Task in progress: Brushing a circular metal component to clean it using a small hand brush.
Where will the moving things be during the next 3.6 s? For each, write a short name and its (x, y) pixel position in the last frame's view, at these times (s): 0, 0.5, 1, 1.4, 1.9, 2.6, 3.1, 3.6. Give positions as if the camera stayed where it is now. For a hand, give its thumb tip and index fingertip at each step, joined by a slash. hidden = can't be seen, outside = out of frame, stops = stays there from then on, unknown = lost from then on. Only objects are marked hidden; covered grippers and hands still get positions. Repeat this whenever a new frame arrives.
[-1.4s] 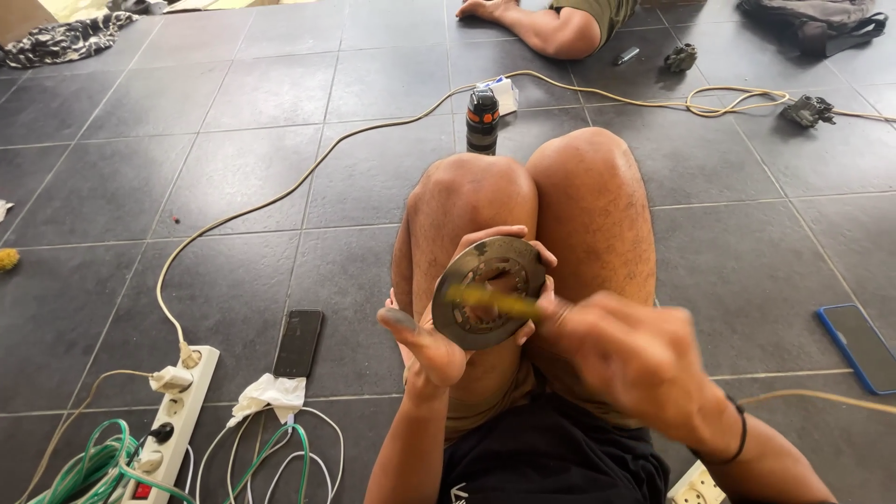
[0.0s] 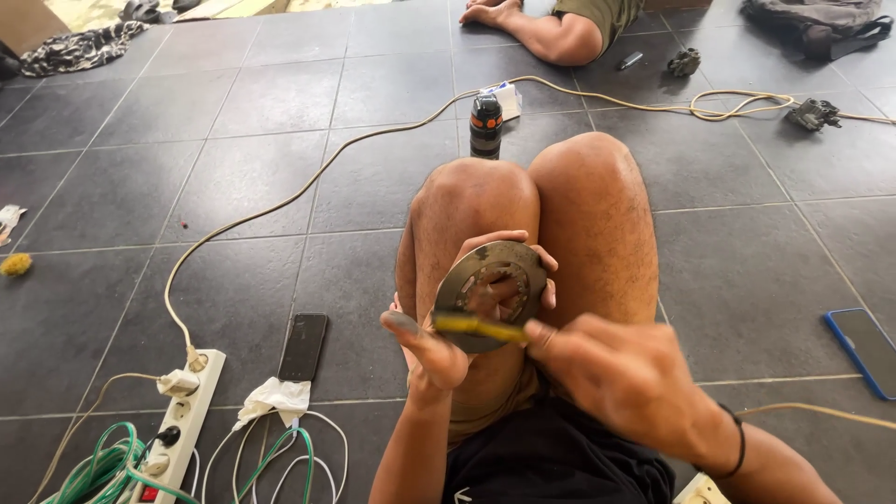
round metal ring plate: (490, 295) (486, 290) (487, 294) (488, 290) (489, 291) (490, 295) (504, 302) (523, 352)
small yellow hand brush: (490, 330) (481, 327) (528, 251) (490, 314) (520, 262) (487, 333) (821, 474) (545, 321)
left hand: (381, 315)/(517, 259) (385, 311)/(509, 263) (380, 315)/(515, 253) (373, 312)/(514, 234) (380, 313)/(502, 232) (378, 313)/(513, 247) (406, 318)/(532, 252) (475, 366)/(566, 293)
right hand: (549, 342)/(538, 329) (557, 341)/(530, 318) (576, 301)/(557, 290) (553, 333)/(533, 311) (563, 308)/(559, 289) (546, 351)/(538, 340) (751, 440)/(793, 432) (558, 353)/(563, 294)

